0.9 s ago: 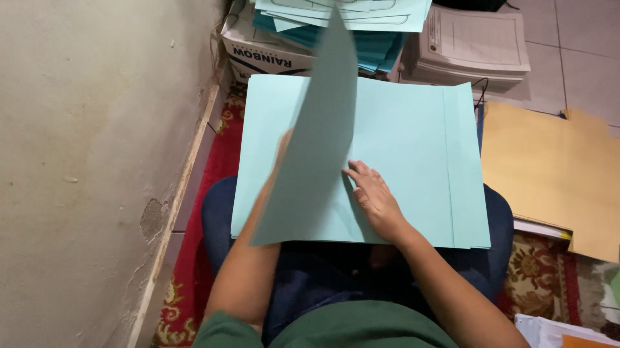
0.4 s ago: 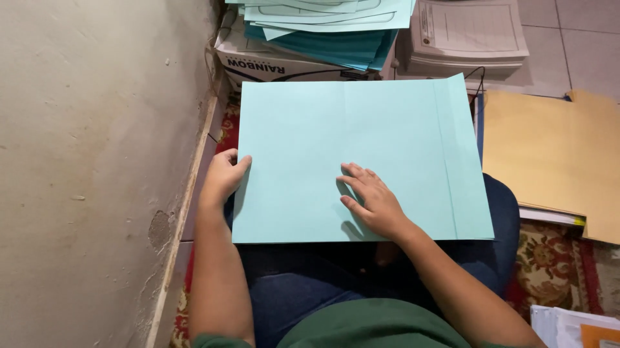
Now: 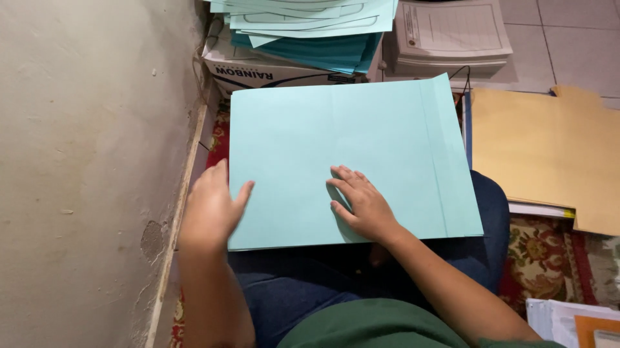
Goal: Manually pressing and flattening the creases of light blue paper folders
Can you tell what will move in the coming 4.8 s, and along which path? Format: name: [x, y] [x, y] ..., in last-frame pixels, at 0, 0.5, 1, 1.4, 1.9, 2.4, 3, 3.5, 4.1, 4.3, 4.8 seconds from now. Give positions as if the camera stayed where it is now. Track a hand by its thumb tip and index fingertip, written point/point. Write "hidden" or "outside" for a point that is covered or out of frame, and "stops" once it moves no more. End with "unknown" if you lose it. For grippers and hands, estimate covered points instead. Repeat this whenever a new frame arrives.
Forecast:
left hand: [255, 181]/[228, 161] [349, 137]/[348, 124] [350, 141]/[348, 127] [355, 148]/[346, 125] [363, 151]/[347, 122] [355, 150]/[346, 122] [353, 149]/[343, 122] [351, 145]/[344, 119] [348, 144]/[344, 120] [348, 142]/[343, 120] [369, 197]/[363, 168]
right hand: [331, 203]/[327, 183] [346, 202]/[341, 181] [419, 199]/[443, 180] [418, 170]/[437, 145] [413, 134]/[423, 109] [416, 161]/[428, 134] [405, 105]/[418, 82] [421, 173]/[432, 145] [415, 102]/[427, 79] [419, 131]/[432, 105] [413, 175]/[428, 147]

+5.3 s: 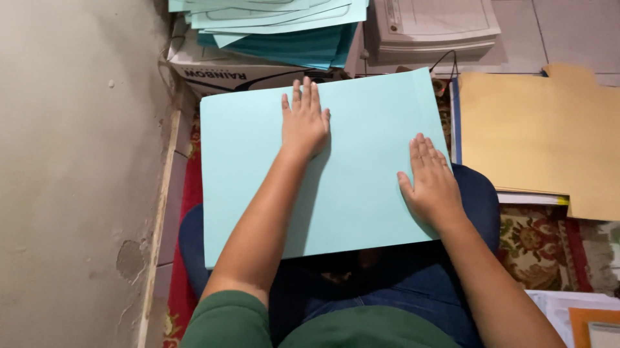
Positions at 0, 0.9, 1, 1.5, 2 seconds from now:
left hand: [327, 110]/[313, 86] [285, 142]/[276, 117] [285, 145]/[278, 118] [326, 163]/[322, 136] [317, 108]/[304, 86]
right hand: [399, 175]/[413, 143] [300, 119]/[305, 90] [320, 101]/[332, 74] [400, 150]/[418, 124] [403, 151]/[417, 122]

